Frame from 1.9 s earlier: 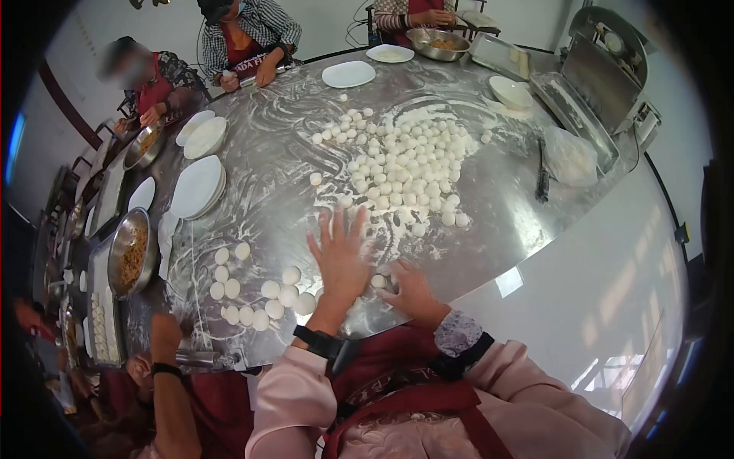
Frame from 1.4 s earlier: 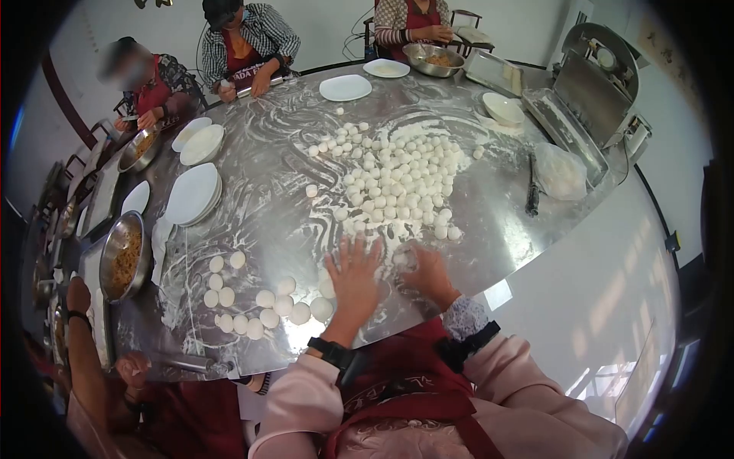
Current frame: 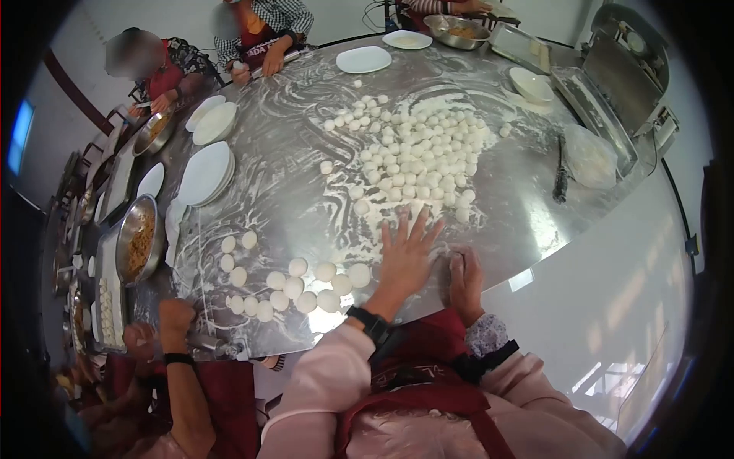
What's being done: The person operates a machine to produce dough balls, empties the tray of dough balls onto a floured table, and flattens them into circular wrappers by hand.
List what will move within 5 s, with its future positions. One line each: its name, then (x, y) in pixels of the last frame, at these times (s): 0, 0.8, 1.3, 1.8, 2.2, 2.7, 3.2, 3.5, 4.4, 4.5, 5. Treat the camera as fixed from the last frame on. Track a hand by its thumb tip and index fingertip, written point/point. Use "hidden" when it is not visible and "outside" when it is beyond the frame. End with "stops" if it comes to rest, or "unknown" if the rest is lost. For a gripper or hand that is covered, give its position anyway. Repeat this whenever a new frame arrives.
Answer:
bunch of flattened dough discs: (279, 291) (271, 278) (274, 142) (275, 133) stops
white dough piece: (380, 259) (324, 210) (324, 210) (324, 210) (324, 210) (324, 210) (324, 210) (324, 210) (341, 168) (343, 163) (307, 129)
left hand: (436, 252)/(438, 218) (306, 323)/(254, 301) (312, 175)/(280, 157) (228, 305)/(224, 296) (229, 294)/(223, 290) (230, 252)/(227, 250) (222, 245)/(219, 245) (229, 240)/(223, 237) (365, 169)/(352, 141) (358, 180)/(345, 151) (310, 162)/(310, 142)
right hand: (455, 257)/(450, 250) (446, 264)/(444, 257) (446, 266)/(444, 261) (443, 269)/(440, 266) (440, 268)/(441, 266) (441, 271)/(440, 266) (440, 273)/(437, 266) (438, 274)/(437, 267) (459, 273)/(454, 268) stops

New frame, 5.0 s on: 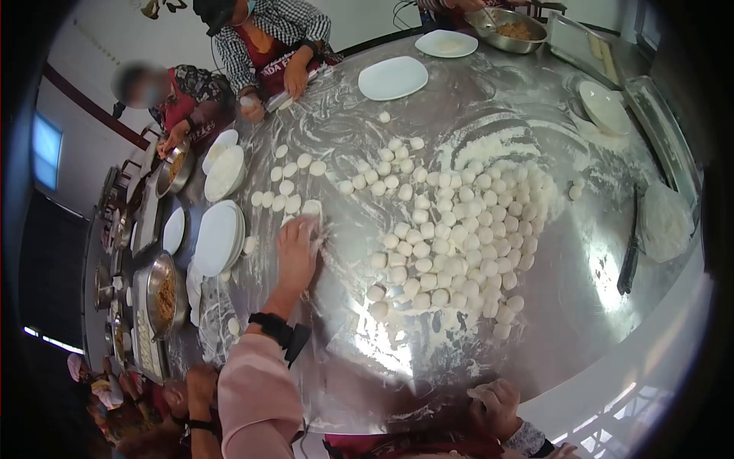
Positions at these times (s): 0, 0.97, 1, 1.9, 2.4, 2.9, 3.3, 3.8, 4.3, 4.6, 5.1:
white dough piece: (311, 210) (300, 236) (300, 236) hidden hidden hidden hidden hidden hidden hidden hidden
white dough piece: hidden hidden hidden (316, 415) (308, 417) (285, 424) (266, 429) (241, 435) stops
white dough piece: hidden hidden hidden (362, 414) (354, 412) (350, 413) (326, 412) (295, 415) (269, 416) stops
white dough piece: hidden hidden hidden hidden hidden hidden hidden (300, 445) (287, 447) (279, 447) (267, 447)
white dough piece: hidden hidden hidden hidden hidden hidden hidden hidden (306, 443) outside outside
left hand: (323, 242)/(320, 217) (418, 372)/(424, 339) (410, 376)/(411, 344) (337, 392)/(331, 378) (328, 400)/(319, 388) (345, 370)/(331, 345) (318, 377)/(297, 352) (334, 372)/(320, 349) (370, 372)/(353, 347) (333, 371)/(316, 347) (384, 376)/(377, 352)
right hand: (479, 399)/(473, 395) (477, 393)/(478, 382) (478, 392)/(478, 382) (365, 411)/(366, 394) (361, 409)/(360, 395) (364, 413)/(360, 394) (343, 407)/(338, 393) (346, 404)/(350, 388) (384, 369)/(376, 350) (345, 405)/(345, 388) (420, 387)/(424, 371)

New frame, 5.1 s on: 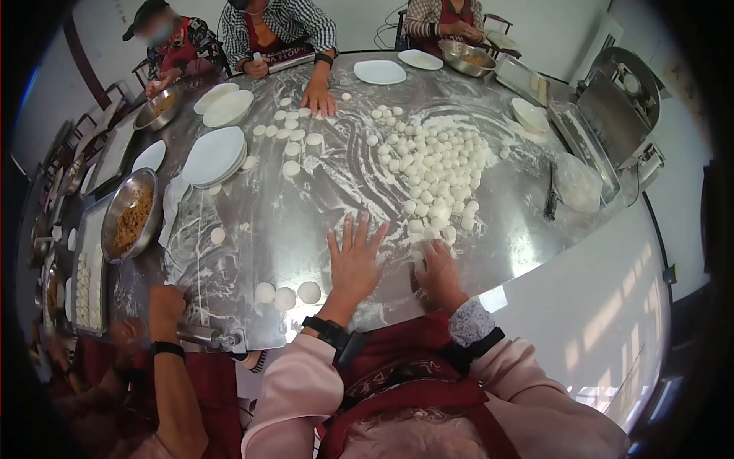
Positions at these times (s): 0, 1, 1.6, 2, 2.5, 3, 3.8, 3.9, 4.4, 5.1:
white dough piece: (330, 286) (296, 282) stops
white dough piece: hidden (366, 267) (268, 293) stops
white dough piece: hidden hidden (434, 238) (392, 270) (326, 276) stops
white dough piece: hidden hidden hidden hidden (421, 249) (391, 278) (355, 271) (350, 270) (323, 264) (323, 264)
white dough piece: hidden hidden hidden hidden hidden hidden (396, 270) (411, 254) (338, 255) (338, 255)
white dough piece: hidden hidden hidden hidden hidden hidden hidden hidden (447, 228) (357, 272)
left hand: (385, 255)/(384, 222) (357, 254)/(353, 224) unknown
right hand: (416, 266)/(418, 247) (371, 278)/(376, 257) (423, 249)/(428, 230) (379, 280)/(383, 258) (408, 259)/(412, 241) (371, 293)/(374, 270) (377, 280)/(381, 264) (389, 267)/(394, 251) (413, 249)/(420, 233) (419, 229)/(425, 212)

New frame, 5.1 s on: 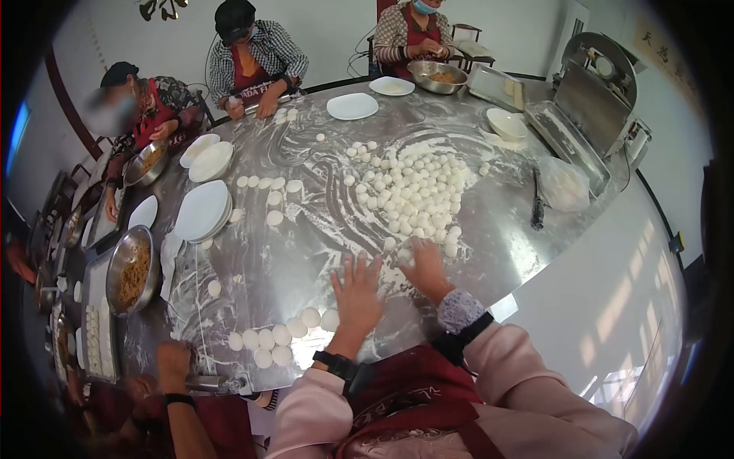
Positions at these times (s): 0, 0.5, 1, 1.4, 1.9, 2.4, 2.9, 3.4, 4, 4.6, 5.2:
white dough piece: hidden (384, 277) (376, 294) (355, 302) (326, 312) (326, 312) (326, 312) (326, 312) hidden hidden hidden
white dough piece: hidden hidden hidden hidden (386, 300) (382, 295) (345, 316) (345, 316) hidden hidden hidden
left hand: (385, 287)/(378, 258) (382, 276)/(370, 244) (363, 288)/(350, 261) (405, 278)/(403, 248) (386, 298)/(385, 278) (390, 298)/(385, 287) (409, 271)/(407, 243) (425, 283)/(423, 251) (303, 292)/(302, 270) (297, 239)/(285, 216) (415, 255)/(413, 225)
right hand: (401, 264)/(406, 245) (390, 270)/(391, 255) (380, 297)/(381, 277) (446, 261)/(451, 243) (405, 296)/(398, 289) (412, 309)/(416, 293) (419, 316)/(419, 294) (438, 293)/(440, 283) (441, 291)/(443, 284) (436, 298)/(439, 291) (435, 295)/(441, 268)

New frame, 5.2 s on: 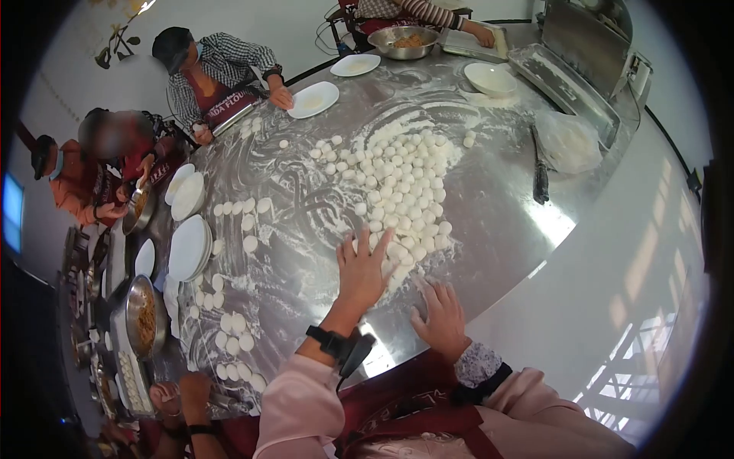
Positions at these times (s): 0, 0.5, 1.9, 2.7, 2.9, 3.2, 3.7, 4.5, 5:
white dough piece: hidden (313, 342) hidden (229, 395) stops
white dough piece: hidden (330, 398) (267, 398) (240, 405) (233, 407) (224, 409) stops
white dough piece: hidden hidden hidden (250, 404) (215, 411) stops
white dough piece: hidden hidden hidden hidden hidden (262, 375) (223, 404) stops
white dough piece: hidden hidden hidden hidden hidden hidden hidden (304, 367) (272, 375)
left hand: (394, 263)/(385, 230) (328, 334)/(322, 312) (305, 324)/(291, 301) (306, 324)/(291, 303) (298, 314)/(278, 290) (346, 304)/(330, 277) (310, 314)/(293, 289) (322, 311)/(305, 281) (343, 311)/(331, 285)
right hand: (416, 310)/(419, 279) (386, 333)/(377, 303) (336, 353)/(334, 335) (327, 342)/(329, 325) (338, 324)/(339, 307) (366, 292)/(354, 272) (339, 325)/(339, 315) (341, 341)/(338, 324) (364, 331)/(366, 311)

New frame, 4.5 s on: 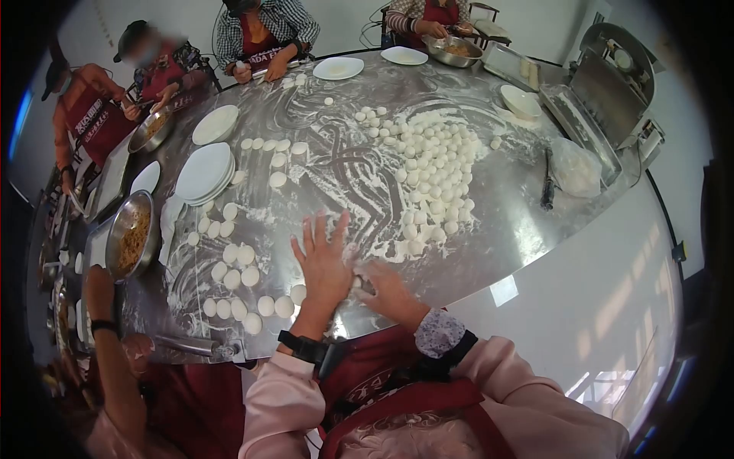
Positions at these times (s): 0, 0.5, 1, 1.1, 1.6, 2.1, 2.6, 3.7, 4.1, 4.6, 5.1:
white dough piece: (357, 281) (324, 284) (287, 285) (287, 285) (287, 285) (287, 285) (287, 285) hidden hidden hidden hidden
white dough piece: hidden (382, 269) (346, 277) (339, 278) (306, 285) (306, 285) (306, 285) hidden hidden hidden hidden
white dough piece: hidden hidden (410, 232) (408, 235) (370, 271) hidden hidden hidden hidden hidden hidden
white dough piece: hidden hidden hidden hidden hidden (401, 233) (384, 261) (344, 271) (344, 271) hidden hidden
left hand: (351, 250)/(345, 216) (367, 258)/(364, 228) (395, 250)/(392, 218) (396, 248)/(392, 218) (362, 247)/(358, 215) (383, 248)/(379, 219) (359, 252)/(355, 224) (407, 238)/(401, 200) (402, 251)/(399, 223) (378, 248)/(375, 219) (421, 250)/(423, 220)
right hand: (361, 286)/(362, 268) (388, 278)/(393, 259) (410, 249)/(414, 229) (411, 247)/(411, 225) (374, 277)/(376, 257) (402, 242)/(402, 222) (382, 275)/(384, 250) (421, 255)/(427, 236) (441, 250)/(448, 228) (393, 272)/(396, 261) (445, 240)/(451, 223)

